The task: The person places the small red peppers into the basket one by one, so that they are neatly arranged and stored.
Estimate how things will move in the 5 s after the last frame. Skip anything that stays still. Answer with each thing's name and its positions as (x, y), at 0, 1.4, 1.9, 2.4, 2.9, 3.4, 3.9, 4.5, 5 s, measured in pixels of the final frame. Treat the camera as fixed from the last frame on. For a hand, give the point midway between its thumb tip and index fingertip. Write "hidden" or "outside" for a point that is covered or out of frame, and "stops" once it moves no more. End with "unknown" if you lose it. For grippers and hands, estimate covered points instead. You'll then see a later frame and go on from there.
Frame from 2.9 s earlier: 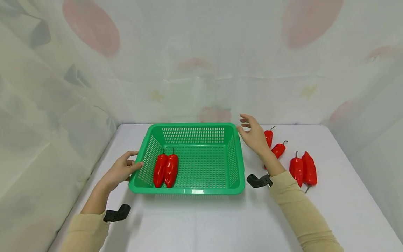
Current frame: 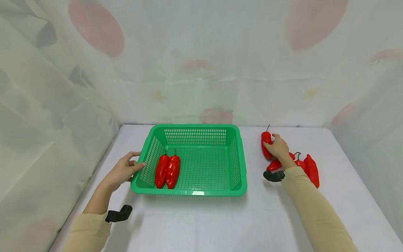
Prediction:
small red pepper: (267, 146) (266, 133) (260, 128) (249, 126) (238, 127) (227, 130) (217, 135) (207, 141) (200, 144)
right hand: (266, 140) (266, 126) (260, 121) (248, 118) (236, 118) (224, 121) (213, 126) (203, 132) (196, 135)

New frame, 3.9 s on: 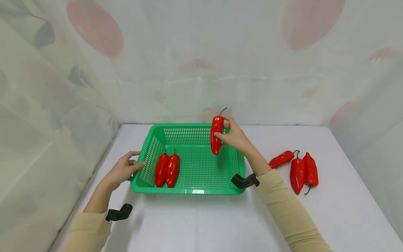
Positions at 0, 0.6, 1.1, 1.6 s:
small red pepper: (217, 134) (207, 140) (200, 143) (194, 147)
right hand: (213, 125) (203, 132) (196, 135) (190, 138)

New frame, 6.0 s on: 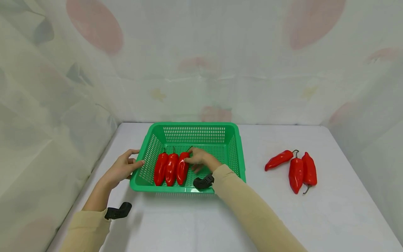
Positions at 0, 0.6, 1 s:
right hand: (182, 157) (185, 147) (185, 142)

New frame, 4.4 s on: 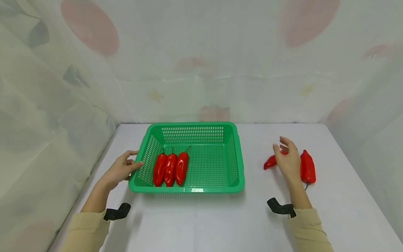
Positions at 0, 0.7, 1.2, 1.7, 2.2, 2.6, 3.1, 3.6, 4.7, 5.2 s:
right hand: (275, 141) (281, 149) (279, 152) (273, 154) (268, 153) (266, 151) stops

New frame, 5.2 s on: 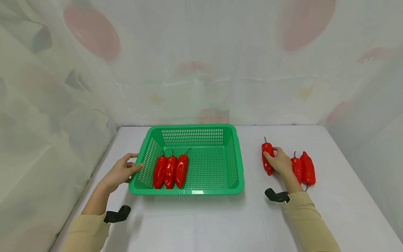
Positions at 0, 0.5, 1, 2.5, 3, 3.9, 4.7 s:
small red pepper: (268, 158) (266, 154) (265, 148) (242, 137) (232, 139) (216, 148) (207, 153)
right hand: (266, 151) (265, 147) (264, 141) (239, 127) (227, 129) (210, 137) (202, 142)

